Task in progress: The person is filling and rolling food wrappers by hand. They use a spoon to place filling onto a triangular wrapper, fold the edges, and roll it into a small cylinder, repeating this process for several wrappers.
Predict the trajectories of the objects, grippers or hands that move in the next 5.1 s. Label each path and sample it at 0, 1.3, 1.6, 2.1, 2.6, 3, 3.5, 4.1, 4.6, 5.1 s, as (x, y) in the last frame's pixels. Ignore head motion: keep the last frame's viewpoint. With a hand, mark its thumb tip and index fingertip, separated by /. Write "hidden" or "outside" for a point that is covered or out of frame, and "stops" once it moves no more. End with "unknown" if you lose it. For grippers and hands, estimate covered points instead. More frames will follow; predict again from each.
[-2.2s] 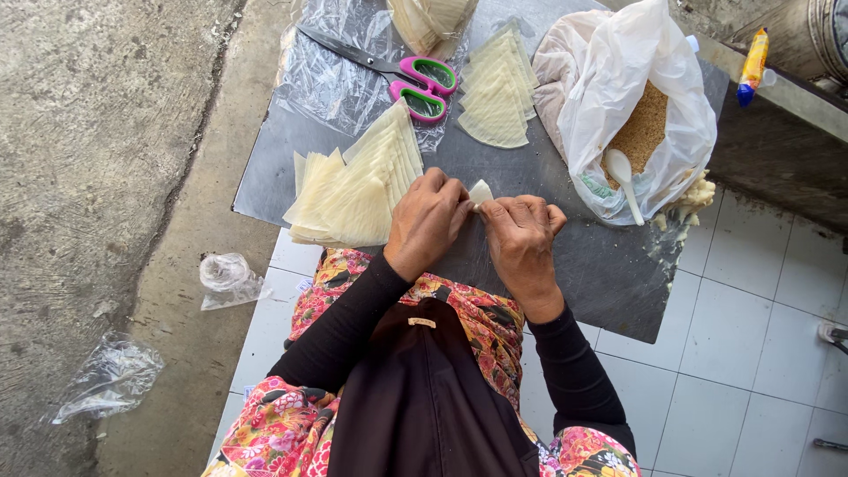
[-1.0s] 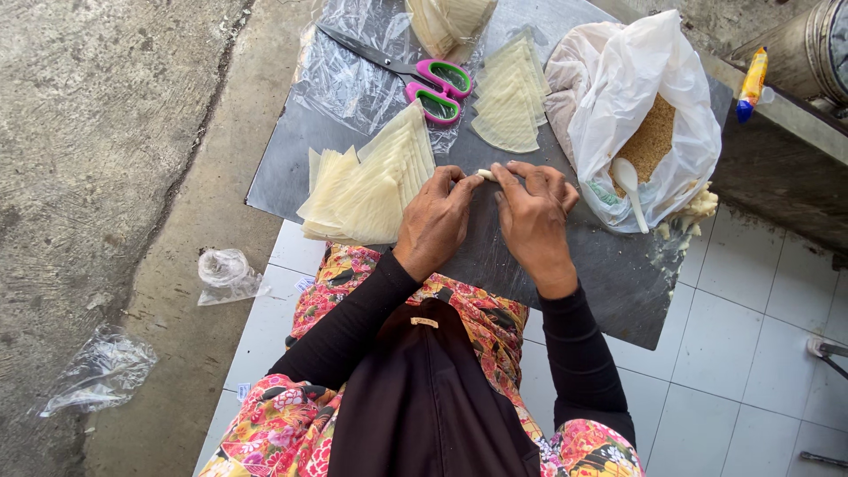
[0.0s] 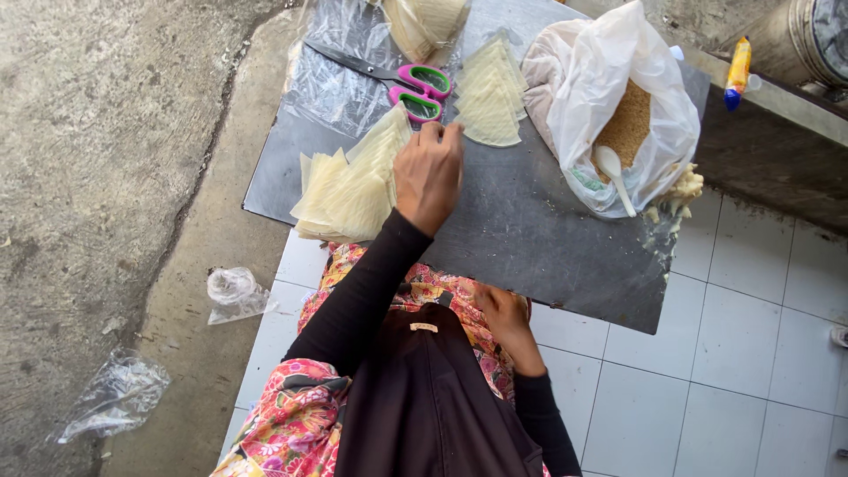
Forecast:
white plastic spoon: (615, 175) (611, 175) (608, 174) (612, 169) (624, 144) (618, 150) (559, 208) (480, 219) (573, 208) (607, 177)
pale triangular food wrapper: (489, 121) (486, 208) (476, 217) stops
left hand: (455, 150)/(455, 135) (465, 199)/(458, 193) (455, 212)/(446, 205) (453, 214)/(449, 207) (451, 215)/(449, 208) (451, 214)/(450, 204) (447, 209)/(444, 200) (446, 210)/(443, 201) (446, 210)/(445, 202) (449, 215)/(451, 199)
right hand: (477, 290)/(479, 297) (603, 206)/(624, 185) (608, 207)/(620, 193) (635, 182)/(639, 170) (631, 162)/(628, 155) (628, 168)/(633, 166) (579, 230)/(585, 223) (514, 248)/(512, 241) (592, 242)/(595, 236) (527, 247)/(535, 235)

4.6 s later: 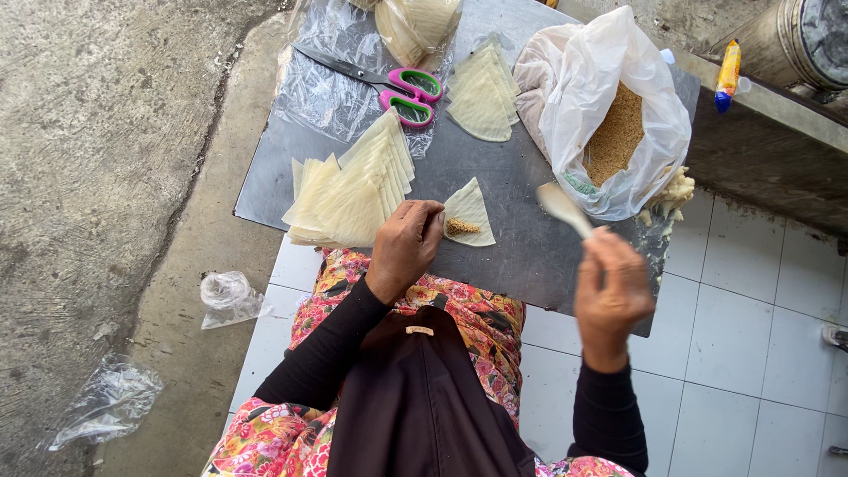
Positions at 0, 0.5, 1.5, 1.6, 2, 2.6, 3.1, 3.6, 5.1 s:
white plastic spoon: (570, 213) (604, 183) stops
pale triangular food wrapper: (466, 217) (468, 221) (469, 205) (469, 205) (469, 204) (472, 202) (472, 199) stops
left hand: (441, 215)/(440, 207) (444, 220)/(446, 204) (455, 231)/(459, 217) (455, 231)/(458, 219) (454, 241)/(457, 224) (450, 231)/(460, 220) (457, 208)/(455, 198) (459, 218)/(457, 211) (462, 205)/(457, 194)
right hand: (589, 247)/(592, 241) (523, 251)/(531, 239) (467, 239)/(467, 225) (467, 241)/(465, 226) (468, 240)/(467, 224) (472, 228)/(473, 217) (468, 222)/(471, 211) (472, 221)/(474, 209) (476, 207)/(475, 195)

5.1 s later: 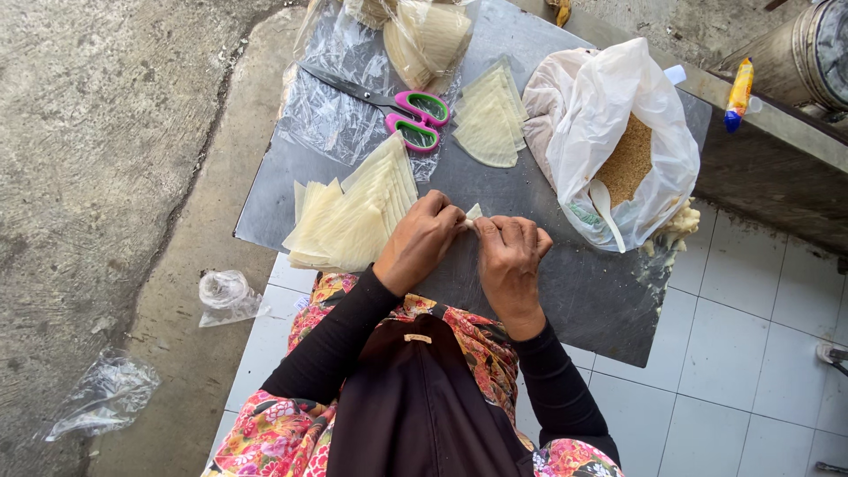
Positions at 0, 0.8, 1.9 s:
pale triangular food wrapper: (472, 217) (473, 196) hidden
left hand: (462, 229)/(458, 217) (460, 207)/(457, 196) (458, 144)/(458, 134)
right hand: (477, 231)/(477, 219) (482, 211)/(483, 186) (466, 319)/(470, 314)

